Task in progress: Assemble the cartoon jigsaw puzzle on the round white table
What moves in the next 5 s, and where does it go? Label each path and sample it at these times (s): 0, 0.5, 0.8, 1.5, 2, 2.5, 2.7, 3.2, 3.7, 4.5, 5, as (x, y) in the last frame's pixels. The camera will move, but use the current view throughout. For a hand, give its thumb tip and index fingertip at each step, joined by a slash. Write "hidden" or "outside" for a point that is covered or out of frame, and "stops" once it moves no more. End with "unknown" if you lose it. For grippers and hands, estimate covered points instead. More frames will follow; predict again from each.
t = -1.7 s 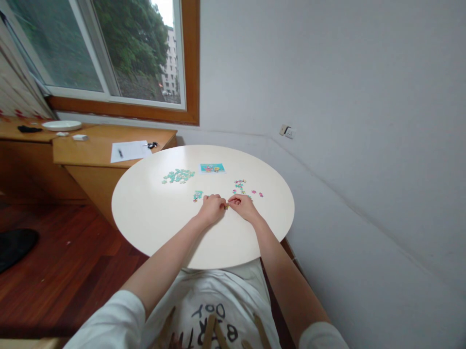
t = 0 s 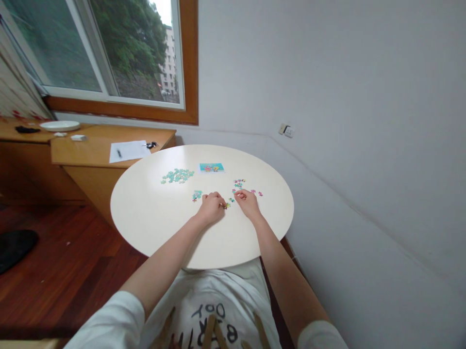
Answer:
left hand: (218, 206)/(226, 208) (216, 204)/(225, 205) (217, 206)/(226, 208) (225, 207)/(226, 201) (222, 206)/(225, 201) (222, 206)/(225, 202) (222, 206)/(226, 203) (221, 206)/(225, 203) (222, 203)/(225, 200) stops

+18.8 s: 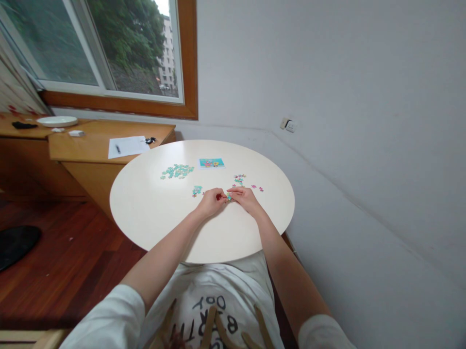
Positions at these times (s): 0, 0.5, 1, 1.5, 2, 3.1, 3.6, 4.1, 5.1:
left hand: (227, 200)/(225, 202) (221, 195)/(224, 197) (219, 194)/(222, 195) (220, 195)/(223, 194) (218, 196)/(221, 194) (218, 196)/(221, 195) (218, 196)/(221, 195) (220, 190)/(221, 187) (226, 195)/(227, 191)

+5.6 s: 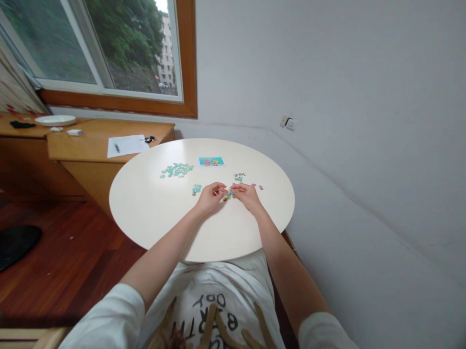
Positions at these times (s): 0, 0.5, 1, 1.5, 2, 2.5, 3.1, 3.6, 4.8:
yellow cartoon puzzle section: (226, 199) (226, 199) (226, 199) (226, 199) (226, 199) (226, 199) (226, 199) (226, 197) (219, 182)
turquoise puzzle section: (230, 192) (230, 192) (229, 192) (228, 193) (228, 194) (226, 192) (208, 193) stops
small turquoise puzzle piece: hidden hidden hidden hidden hidden hidden (212, 178) (198, 172) (208, 171)
left hand: (225, 194)/(226, 189) (225, 194)/(226, 190) (225, 194)/(227, 193) (227, 196)/(225, 195) (225, 196)/(225, 195) (222, 192)/(221, 191) (211, 181)/(208, 182) (197, 174)/(194, 175) (206, 173)/(203, 175)
right hand: (231, 191)/(231, 189) (230, 191)/(232, 189) (230, 191)/(231, 189) (227, 193)/(230, 190) (227, 194)/(230, 191) (228, 192)/(231, 190) (230, 192)/(230, 190) (229, 196)/(226, 194) (216, 184)/(214, 182)

